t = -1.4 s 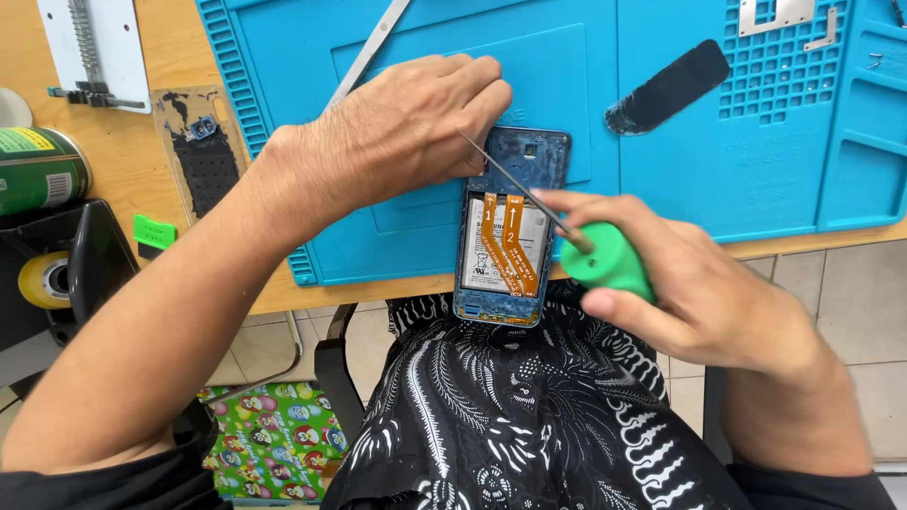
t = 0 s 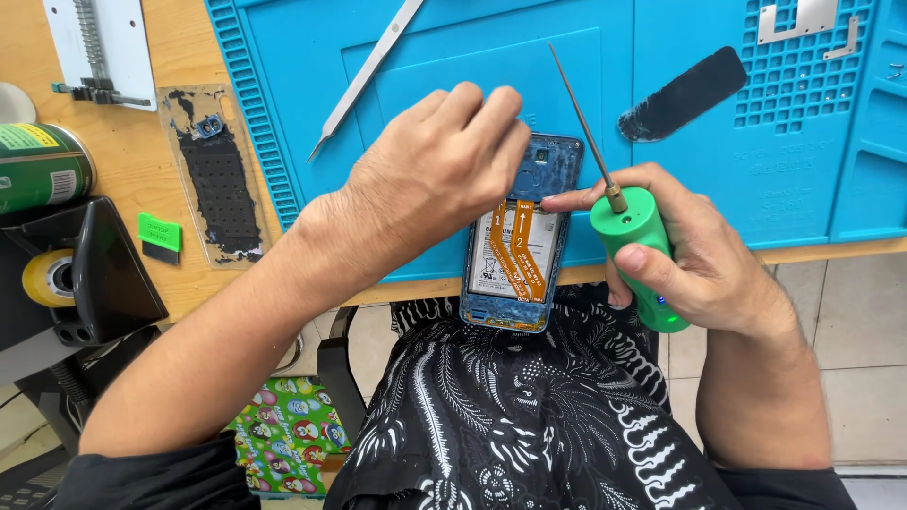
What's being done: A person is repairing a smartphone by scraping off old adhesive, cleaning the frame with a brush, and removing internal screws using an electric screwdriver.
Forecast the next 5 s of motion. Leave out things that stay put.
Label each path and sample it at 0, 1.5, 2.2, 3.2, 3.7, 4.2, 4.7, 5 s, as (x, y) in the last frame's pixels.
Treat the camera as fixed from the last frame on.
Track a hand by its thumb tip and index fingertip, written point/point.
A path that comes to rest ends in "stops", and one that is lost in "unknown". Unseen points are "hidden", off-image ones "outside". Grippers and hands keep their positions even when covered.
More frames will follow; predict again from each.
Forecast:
opened blue smartphone: (522, 234) (534, 227) (534, 227) (568, 224) (566, 217) stops
green electric rotary tool: (639, 258) (720, 242) (263, 196) (264, 142) stops
metal scalpel: (368, 71) (368, 71) (376, 78) (681, 203) (638, 220) stops
left hand: (490, 121)/(487, 155) (235, 373)/(249, 384) (252, 243)/(163, 175) (584, 279)/(587, 248) (534, 264)/(552, 240) (535, 257)/(558, 230) stops
right hand: (619, 249)/(596, 204) (692, 238)/(682, 177) (334, 109)/(310, 97) (582, 153)/(594, 86) (534, 147)/(523, 157) (546, 151)/(530, 164) (545, 149)/(529, 164) (532, 149)/(524, 161)

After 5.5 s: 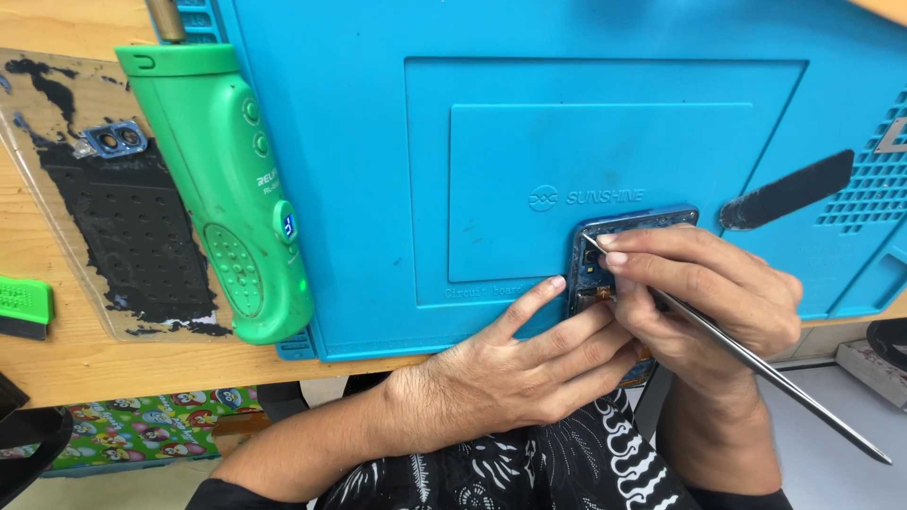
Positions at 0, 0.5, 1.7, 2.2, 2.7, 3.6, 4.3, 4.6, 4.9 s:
opened blue smartphone: (618, 295) (619, 294) (618, 297) (619, 299) (621, 301) (622, 298) (637, 313) stops
metal scalpel: (735, 347) (727, 344) (733, 348) (740, 356) (755, 359) (749, 348) (788, 339) (785, 342) (756, 354)
left hand: (613, 369)/(642, 339) (622, 370)/(642, 339) (626, 369)/(649, 341) (621, 369)/(651, 347) (620, 372)/(643, 353) (620, 370)/(648, 352) (587, 298)/(589, 227) (559, 308)/(589, 256) (570, 297)/(574, 249)
right hand: (620, 248)/(612, 266) (610, 258)/(608, 260) (608, 261)/(606, 268) (609, 267)/(605, 279) (615, 273)/(610, 283) (618, 256)/(620, 263) (645, 263)/(643, 258) (665, 257)/(657, 249) (627, 263)/(631, 268)

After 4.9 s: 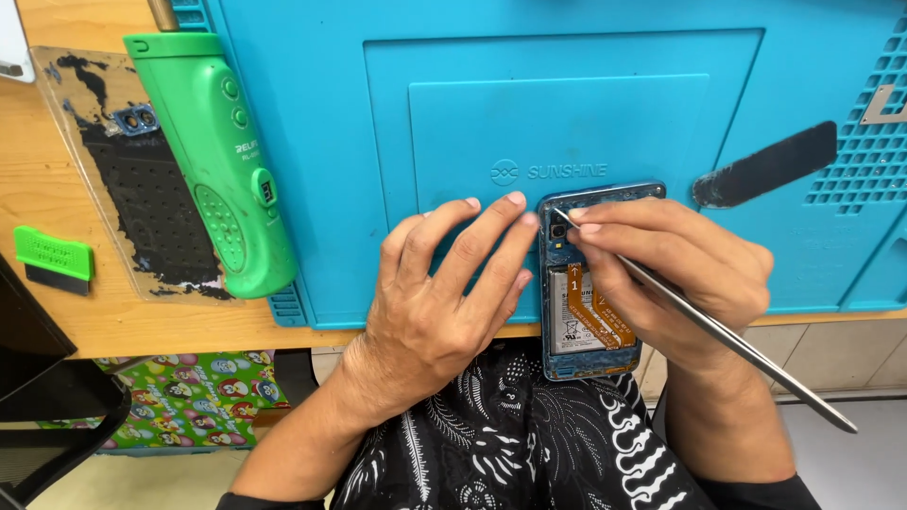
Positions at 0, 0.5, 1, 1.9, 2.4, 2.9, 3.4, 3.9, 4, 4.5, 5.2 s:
metal scalpel: (704, 320) (697, 311) (713, 314) (718, 312) (729, 315) (723, 315) (709, 336) (694, 331) (703, 336) (697, 344) (678, 336)
left hand: (524, 265)/(531, 219) (524, 260)/(525, 223) (536, 265)/(528, 221) (539, 268)/(529, 222) (537, 265)/(528, 222) (535, 268)/(528, 223) (569, 313)/(531, 203) stops
right hand: (582, 232)/(585, 237) (576, 230)/(575, 232) (595, 222)/(593, 224) (587, 221)/(593, 222) (602, 221)/(607, 222) (595, 234)/(596, 235) (567, 269)/(570, 269) (565, 258)/(566, 256) (569, 266)/(568, 264) (565, 268)/(569, 268) (568, 257)/(565, 256)

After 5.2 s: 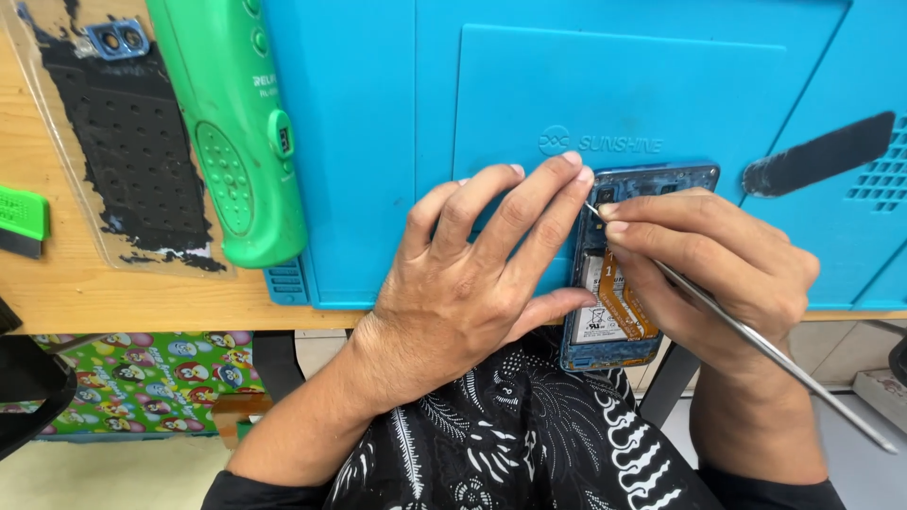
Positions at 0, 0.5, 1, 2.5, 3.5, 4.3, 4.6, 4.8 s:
metal scalpel: (740, 327) (739, 338) (760, 323) outside hidden (666, 11) stops
yellow toothbrush: hidden hidden hidden outside outside outside outside (786, 99)
left hand: (597, 294)/(577, 174) (600, 292)/(579, 174) (601, 292)/(580, 173) (578, 253)/(559, 254) (257, 315)/(254, 320) (282, 252)/(283, 234) (286, 355)/(272, 360) (524, 456)/(557, 434)
right hand: (615, 238)/(611, 238) (612, 244)/(611, 239) (612, 234)/(616, 234) (899, 270)/(882, 233) unknown

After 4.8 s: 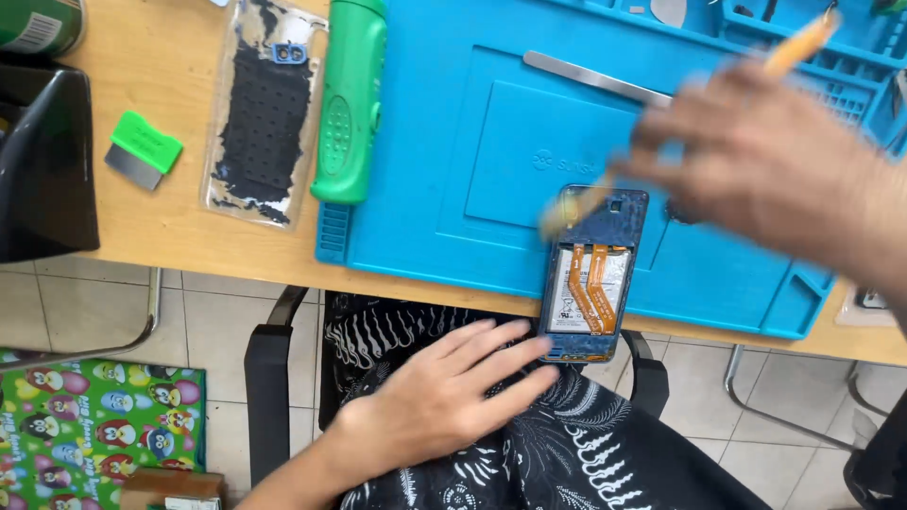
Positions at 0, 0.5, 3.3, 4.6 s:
opened blue smartphone: (591, 273) (590, 274) (207, 217) (602, 286)
yellow toothbrush: (690, 125) (675, 133) (677, 278) (706, 242)
left hand: (520, 388)/(548, 374) (552, 347)/(575, 342) (277, 383)/(285, 384) (535, 363)/(556, 344)
right hand: (666, 185)/(611, 161) (645, 171)/(611, 175) (632, 347)/(599, 285) (728, 267)/(697, 222)

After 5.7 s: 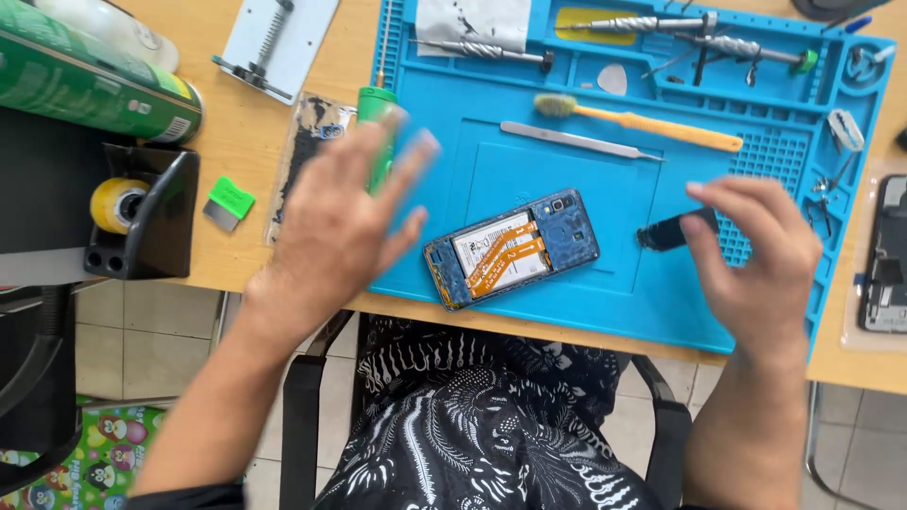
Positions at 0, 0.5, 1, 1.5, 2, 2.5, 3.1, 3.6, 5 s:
opened blue smartphone: (510, 249) (510, 249) (515, 243) (547, 239) (548, 235) stops
green electric rotary tool: (377, 142) (511, 280) (705, 315) (650, 338) (642, 322) (673, 334) (667, 323) (661, 330) (648, 322)
left hand: (419, 218)/(428, 149) (518, 301)/(501, 237) (504, 299)/(498, 226) (560, 331)/(550, 238) (567, 336)/(568, 237) (565, 333)/(564, 235) (567, 332)/(562, 231) stops
right hand: (688, 209)/(691, 189) (602, 359)/(595, 258) (677, 321)/(709, 270) (614, 346)/(651, 310) (602, 328)/(640, 300) (634, 340)/(666, 304) (628, 327)/(667, 296) (626, 337)/(654, 294) (613, 323)/(646, 290)

